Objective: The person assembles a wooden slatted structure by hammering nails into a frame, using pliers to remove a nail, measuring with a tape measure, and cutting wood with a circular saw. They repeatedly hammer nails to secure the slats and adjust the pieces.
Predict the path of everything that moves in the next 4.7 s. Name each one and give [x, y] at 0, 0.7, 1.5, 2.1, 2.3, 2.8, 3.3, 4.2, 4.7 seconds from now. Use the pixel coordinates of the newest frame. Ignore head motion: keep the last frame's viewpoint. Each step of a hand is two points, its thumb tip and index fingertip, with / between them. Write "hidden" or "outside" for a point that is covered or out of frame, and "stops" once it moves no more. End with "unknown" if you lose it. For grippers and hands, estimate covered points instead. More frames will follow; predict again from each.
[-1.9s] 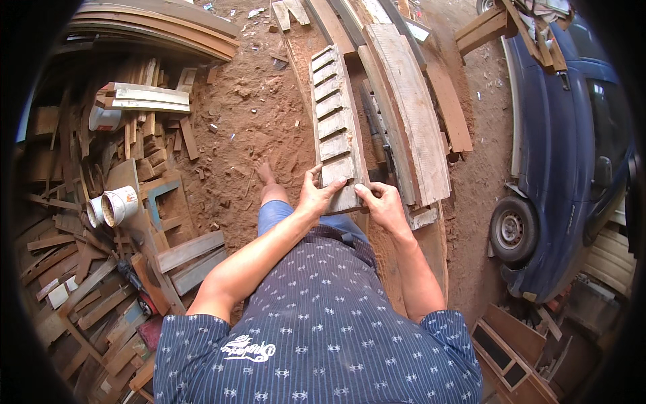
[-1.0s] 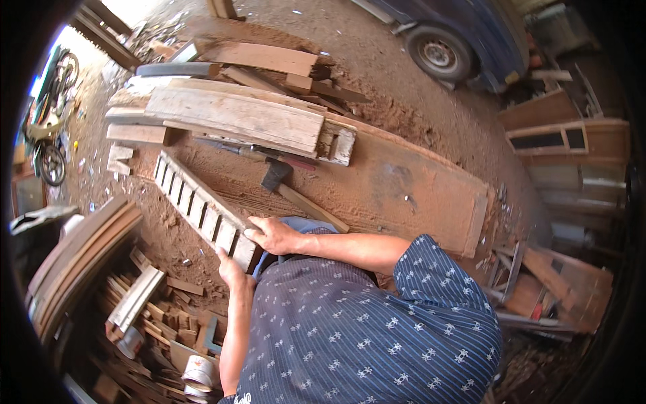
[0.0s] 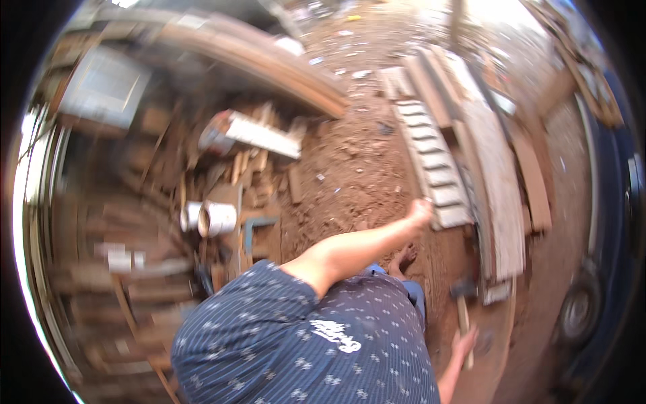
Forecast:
slatted wooden louver panel: [432, 164] [444, 157] stops
wooden-handled hammer: [463, 315] hidden hidden hidden hidden [498, 332] stops
dark handheld power tool: [210, 286] [210, 286] [218, 282] [215, 270] [214, 273] [214, 273] hidden hidden hidden
left hand: [429, 199]/[429, 207] [348, 228]/[350, 231] [241, 300]/[244, 305] [238, 269]/[242, 269] [242, 303]/[243, 301] [275, 307]/[281, 310] [258, 263]/[261, 264] [387, 275]/[389, 263] [403, 280]/[401, 272]
right hand: [458, 331]/[474, 321] [451, 252]/[452, 251] [411, 263]/[412, 264] [360, 242]/[366, 237] [353, 256]/[357, 257] [344, 289]/[355, 286] [382, 321]/[386, 321] [361, 351]/[358, 348] [373, 354]/[371, 351]

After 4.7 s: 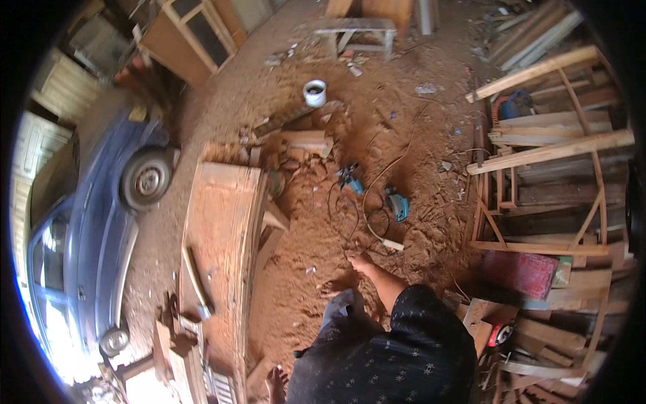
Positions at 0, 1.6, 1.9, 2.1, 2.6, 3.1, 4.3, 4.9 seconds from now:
teal and pink tape measure: hidden hidden hidden hidden outside outside outside [425, 27]
left hand: [273, 368]/[275, 368] [365, 215]/[363, 221] [404, 166]/[400, 171] [398, 132]/[396, 137] [408, 67]/[406, 68] [414, 64]/[414, 69] outside [419, 32]/[420, 36]
right hand: [342, 258]/[344, 258] [477, 226]/[474, 229] [497, 169]/[494, 170] [481, 165]/[479, 167] [476, 125]/[474, 128] [451, 34]/[451, 35] outside outside

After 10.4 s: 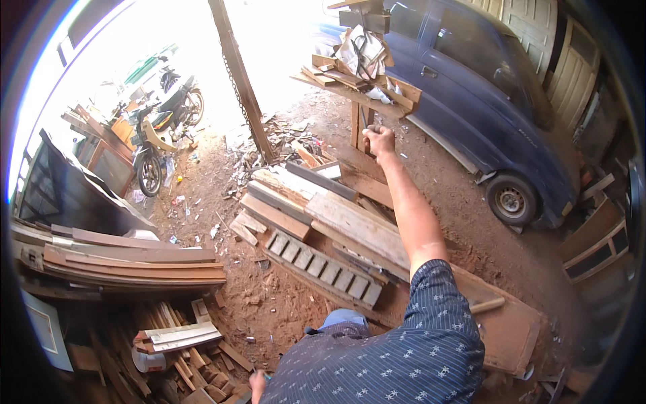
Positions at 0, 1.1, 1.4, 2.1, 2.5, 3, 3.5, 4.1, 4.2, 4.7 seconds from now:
teal and pink tape measure: [266, 378] [325, 261] [320, 266] [379, 290] [390, 285] [397, 288] [404, 290] [390, 298] [381, 294] [386, 159]
left hand: [261, 367]/[262, 370] [305, 270]/[293, 268] [310, 270]/[313, 272] [276, 258]/[273, 257] [314, 272]/[298, 263] [370, 304]/[363, 289] [371, 306]/[364, 290] [355, 306]/[344, 295] [340, 304]/[328, 297] [292, 262]/[278, 265]
right hand: [365, 132]/[367, 131] [321, 267]/[324, 258] [311, 270]/[324, 266] [373, 290]/[375, 287] [383, 288]/[386, 282] unknown

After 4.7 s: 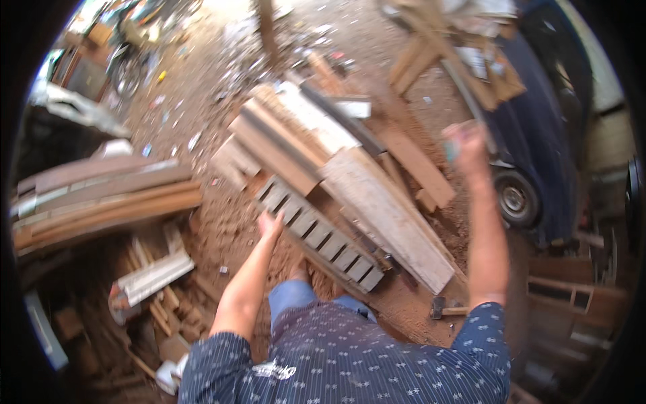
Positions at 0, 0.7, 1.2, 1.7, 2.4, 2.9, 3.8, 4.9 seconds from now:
slatted wooden louver panel: [319, 234] [319, 235] [347, 283] [400, 351] [411, 340] [409, 336] [398, 329] [392, 336]
teal and pink tape measure: [451, 150] [485, 79] stops
long metal pincer pliers: [388, 260] [388, 260] [388, 260] [414, 309] [455, 299] [449, 295] [439, 277] [445, 295]
left hand: [282, 212]/[265, 210] [265, 193]/[259, 191] [258, 256]/[263, 240] [390, 351]/[369, 317] [431, 336]/[403, 304] [429, 331]/[401, 298] [415, 319]/[381, 284] [383, 328]/[367, 296]
right hand: [451, 129]/[455, 129] [408, 224]/[412, 218] [400, 278]/[411, 265] [411, 326]/[408, 320] [469, 307]/[480, 303] [460, 310]/[465, 297] [459, 291]/[458, 280] [464, 313]/[460, 296]

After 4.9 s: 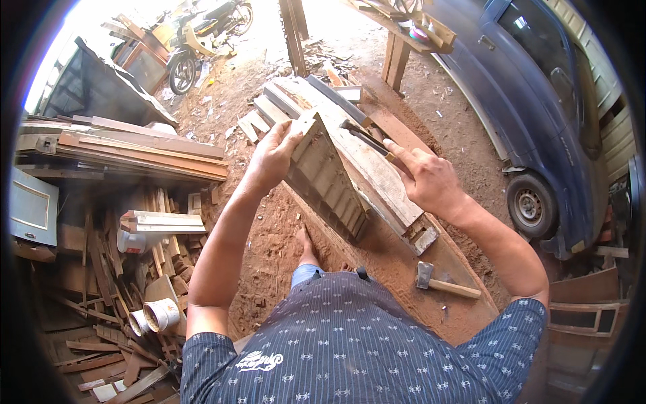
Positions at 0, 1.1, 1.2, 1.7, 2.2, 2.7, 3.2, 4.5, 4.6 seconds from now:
slatted wooden louver panel: [324, 180] [327, 179] [329, 178] [331, 178] [343, 205] [343, 202] [350, 199] [346, 173] [347, 172]
long metal pincer pliers: [376, 144] [362, 143] [364, 141] [359, 139] [366, 170] [385, 193] [394, 180] [392, 171] [390, 168]
left hand: [299, 131]/[296, 122] [304, 132]/[297, 123] [304, 130]/[300, 122] [303, 124]/[298, 119] [326, 167]/[310, 145] [328, 187]/[324, 146] [337, 178]/[335, 137] [338, 159]/[330, 116] [338, 158]/[330, 114]
right hand: [407, 173]/[391, 143] [401, 159]/[374, 135] [403, 158]/[375, 134] [395, 155]/[363, 130] [395, 194]/[376, 158] [407, 225]/[387, 179] [422, 208]/[402, 174] [416, 195]/[402, 170] [414, 192]/[400, 165]

